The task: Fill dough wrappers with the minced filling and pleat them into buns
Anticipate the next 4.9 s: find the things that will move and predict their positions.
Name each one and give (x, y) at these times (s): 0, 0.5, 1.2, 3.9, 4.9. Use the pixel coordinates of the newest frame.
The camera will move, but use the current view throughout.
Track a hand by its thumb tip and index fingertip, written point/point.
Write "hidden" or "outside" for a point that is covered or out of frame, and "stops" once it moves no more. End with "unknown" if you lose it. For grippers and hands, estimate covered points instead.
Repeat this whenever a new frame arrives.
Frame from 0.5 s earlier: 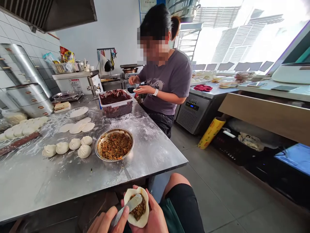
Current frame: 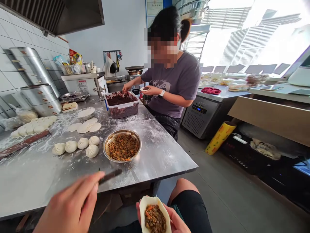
dough wrapper with minced filling: (143, 196) (141, 180) (135, 173) outside outside
flat metal filling spatula: (108, 177) (110, 151) (115, 155) hidden hidden
left hand: (96, 177)/(103, 166) (103, 147)/(106, 154) (110, 152)/(114, 155) outside unknown

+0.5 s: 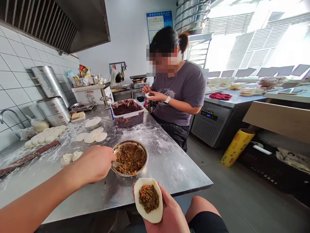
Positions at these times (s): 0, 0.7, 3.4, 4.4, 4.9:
dough wrapper with minced filling: (148, 199) (142, 190) outside outside outside
left hand: (109, 160)/(112, 168) (115, 165)/(120, 168) outside unknown
right hand: (152, 180)/(147, 180) (149, 173)/(143, 172) outside outside (183, 229)/(193, 219)

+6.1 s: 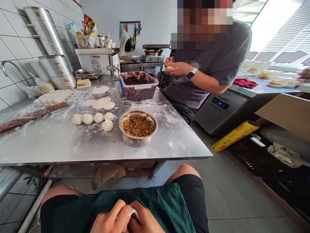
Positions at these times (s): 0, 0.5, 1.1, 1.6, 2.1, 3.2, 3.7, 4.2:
flat metal filling spatula: (128, 230) (125, 229) (128, 226) (130, 223) hidden hidden hidden hidden
left hand: (123, 213)/(129, 211) (122, 210)/(128, 209) (121, 213)/(127, 214) (121, 207)/(128, 202) (121, 210)/(132, 200) (119, 213)/(131, 207) (122, 209)/(128, 210) (121, 212)/(131, 204)
right hand: (130, 220)/(127, 218) (131, 209)/(125, 204) (127, 214)/(125, 214) (132, 206)/(124, 203) (127, 212)/(125, 208) (127, 212)/(126, 210) (133, 188)/(126, 207) (134, 188)/(125, 206)

